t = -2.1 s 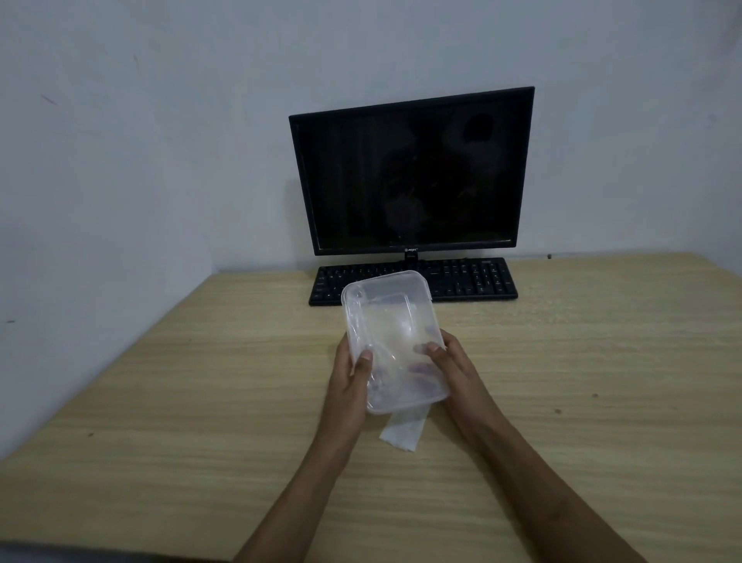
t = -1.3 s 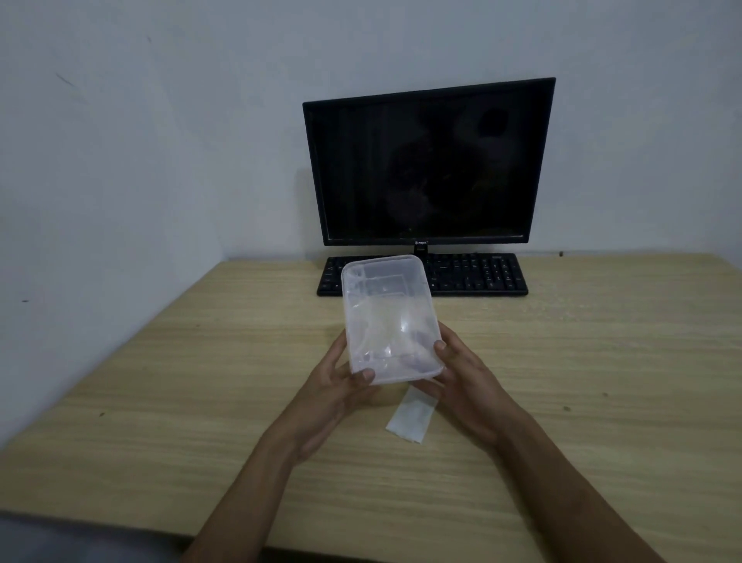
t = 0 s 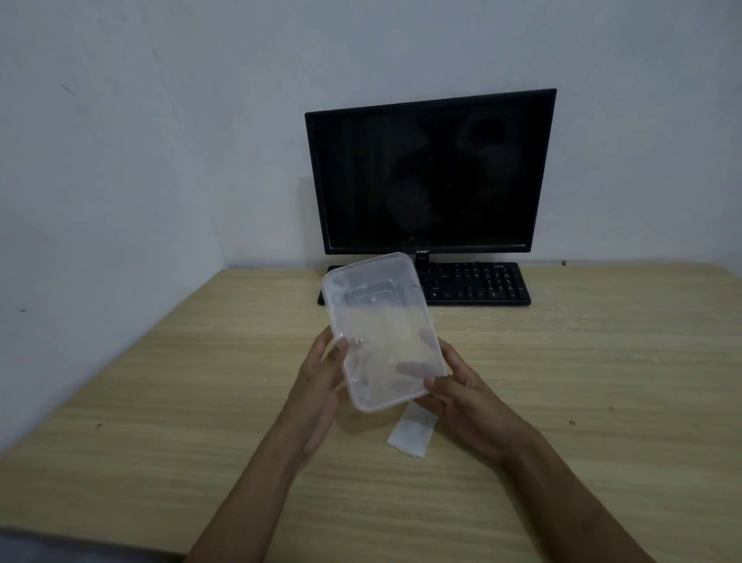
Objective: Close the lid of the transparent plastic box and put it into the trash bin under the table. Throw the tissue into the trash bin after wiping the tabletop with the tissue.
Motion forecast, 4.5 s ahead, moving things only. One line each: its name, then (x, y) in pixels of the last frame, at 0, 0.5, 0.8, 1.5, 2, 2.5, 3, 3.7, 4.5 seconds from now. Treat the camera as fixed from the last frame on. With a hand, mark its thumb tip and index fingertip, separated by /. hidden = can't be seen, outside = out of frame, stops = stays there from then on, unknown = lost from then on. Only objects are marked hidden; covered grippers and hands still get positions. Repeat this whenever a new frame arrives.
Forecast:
transparent plastic box with lid: (384, 332) (378, 336) (418, 342) outside outside outside outside outside outside
left hand: (355, 339)/(355, 322) (345, 348)/(336, 326) (384, 363)/(375, 336) outside outside outside outside outside outside
right hand: (422, 383)/(415, 338) (410, 387)/(412, 342) (466, 387)/(467, 348) outside unknown

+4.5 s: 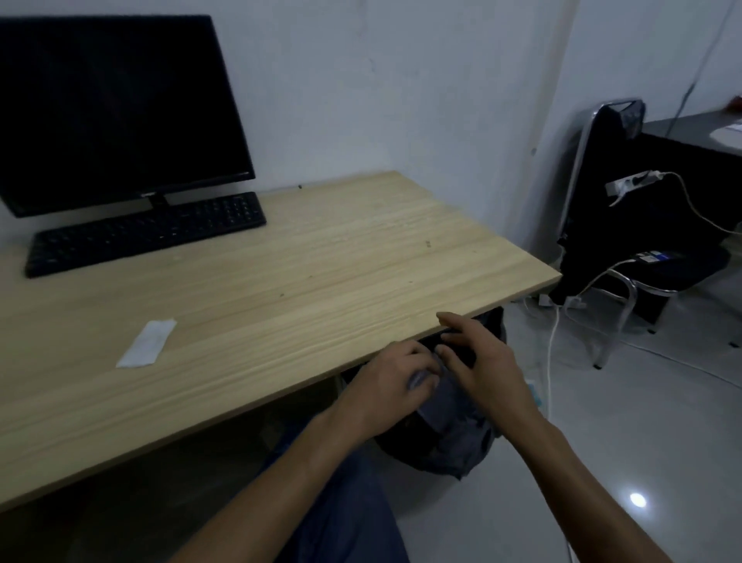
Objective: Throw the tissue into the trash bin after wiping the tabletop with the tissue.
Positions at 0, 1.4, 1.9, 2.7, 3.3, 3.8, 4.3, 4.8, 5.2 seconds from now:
white tissue: (147, 344) (165, 301) (161, 292) (161, 298) (174, 265) (145, 299) (135, 286) (122, 308) (71, 318)
left hand: (436, 376)/(442, 370) (73, 325)/(82, 317) (86, 316)/(90, 312) (93, 316)/(100, 313) (76, 310)/(91, 305) (63, 307)/(82, 304) (50, 304)/(68, 303) (40, 323)/(41, 311) (4, 315)/(29, 313)
right hand: (440, 350)/(438, 314) (126, 330)/(169, 288) (111, 324)/(154, 285) (130, 337)/(157, 293) (142, 296)/(168, 262) (136, 330)/(138, 294) (111, 318)/(128, 283) (95, 342)/(119, 299) (42, 358)/(66, 308)

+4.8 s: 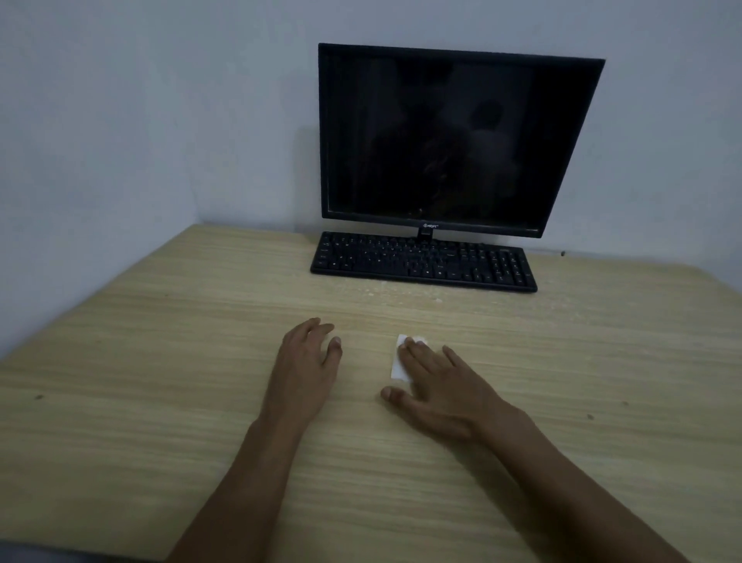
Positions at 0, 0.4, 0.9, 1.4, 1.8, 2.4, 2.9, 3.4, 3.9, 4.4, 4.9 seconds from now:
white tissue: (407, 355) (354, 342) (325, 367) (312, 321) (331, 327) (336, 335) (327, 336) (289, 345) (295, 366) (248, 378) (334, 356)
left hand: (334, 339)/(332, 323) (318, 323)/(323, 321) (299, 317)/(315, 310) (276, 310)/(286, 291) (302, 324)/(310, 302) (325, 335)/(327, 322) (352, 358)/(335, 325) (322, 372)/(299, 341) (342, 401)/(305, 356) (302, 410)/(256, 367) (382, 398)/(346, 349)
right hand: (384, 391)/(400, 339) (329, 379)/(348, 326) (299, 418)/(315, 350) (296, 337)/(307, 305) (312, 346)/(325, 314) (344, 338)/(339, 306) (411, 325)/(404, 327) (421, 327)/(418, 318) (382, 349)/(374, 335) (371, 360)/(362, 346) (383, 351)/(371, 338)

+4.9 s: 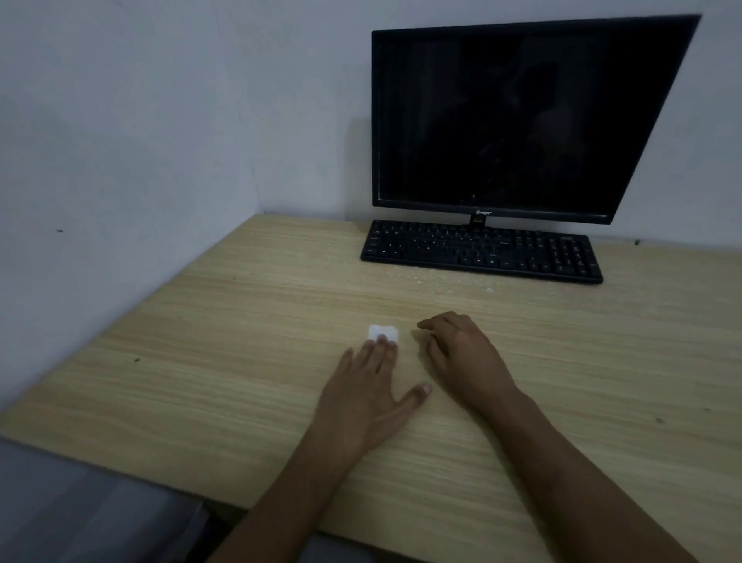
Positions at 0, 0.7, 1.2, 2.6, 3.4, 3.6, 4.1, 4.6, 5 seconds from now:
white tissue: (381, 339) (263, 343) (365, 333) (364, 301) (424, 309) (447, 324) (469, 332) (482, 311) (431, 312)
left hand: (428, 382)/(394, 333) (304, 365)/(271, 335) (402, 364)/(376, 326) (389, 324)/(371, 298) (444, 338)/(432, 307) (462, 362)/(460, 325) (484, 370)/(479, 331) (501, 344)/(489, 312) (458, 342)/(438, 308)
right hand: (430, 337)/(419, 324) (397, 360)/(387, 342) (413, 349)/(401, 335) (429, 351)/(426, 323) (462, 344)/(455, 322) (465, 341)/(461, 307) (501, 327)/(494, 306) (514, 329)/(493, 313) (491, 328)/(474, 316)

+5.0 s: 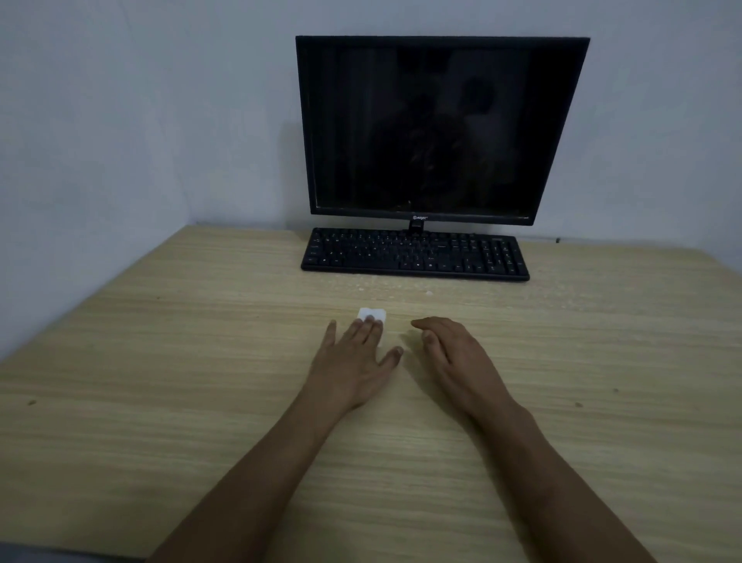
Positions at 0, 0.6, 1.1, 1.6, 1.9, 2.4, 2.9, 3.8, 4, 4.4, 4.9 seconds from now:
white tissue: (371, 319) (425, 307) (380, 304) (364, 313) (370, 297) (411, 298) (357, 320) (324, 332) (289, 314) (346, 308) (370, 303)
left hand: (398, 348)/(378, 315) (444, 331)/(432, 302) (406, 325)/(386, 300) (391, 334)/(371, 308) (393, 317)/(377, 294) (433, 318)/(418, 294) (382, 344)/(364, 314) (344, 362)/(332, 326) (308, 335)/(294, 309) (374, 334)/(354, 305) (395, 325)/(378, 298)
right hand: (427, 332)/(412, 321) (453, 326)/(447, 324) (435, 326)/(432, 318) (429, 327)/(425, 318) (424, 327)/(421, 317) (449, 323)/(442, 314) (414, 337)/(407, 320) (400, 344)/(393, 328) (403, 344)/(395, 328) (406, 339)/(399, 324) (413, 337)/(407, 321)

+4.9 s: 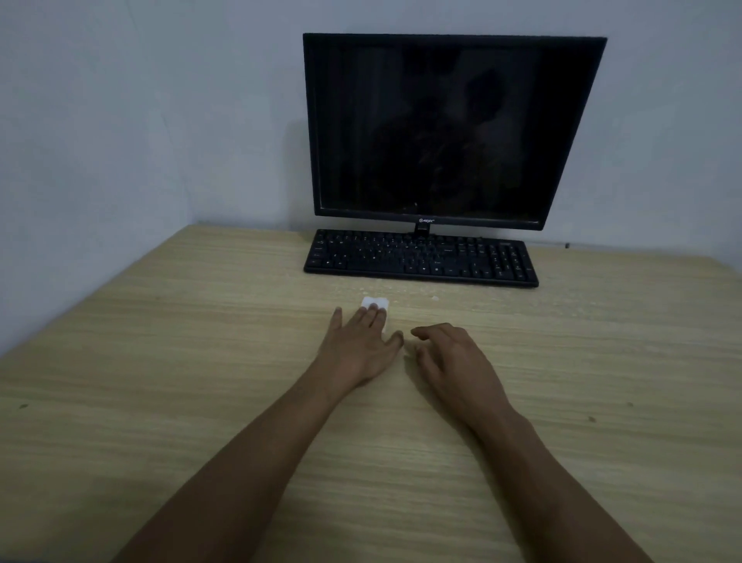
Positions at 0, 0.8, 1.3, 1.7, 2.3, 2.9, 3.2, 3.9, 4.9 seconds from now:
white tissue: (374, 308) (444, 327) (440, 296) (466, 347) (321, 329) (427, 432) (400, 441) (398, 449) (511, 447)
left hand: (400, 331)/(382, 303) (451, 354)/(450, 325) (454, 319)/(448, 295) (466, 380)/(478, 349) (339, 357)/(329, 325) (420, 473)/(437, 424) (384, 439)/(404, 400) (373, 445)/(398, 420) (430, 470)/(457, 448)
right hand: (418, 345)/(412, 328) (471, 337)/(461, 319) (496, 326)/(488, 312) (495, 334)/(487, 317) (441, 352)/(423, 335) (453, 423)/(437, 400) (425, 438)/(421, 421) (399, 456)/(407, 440) (533, 449)/(518, 442)

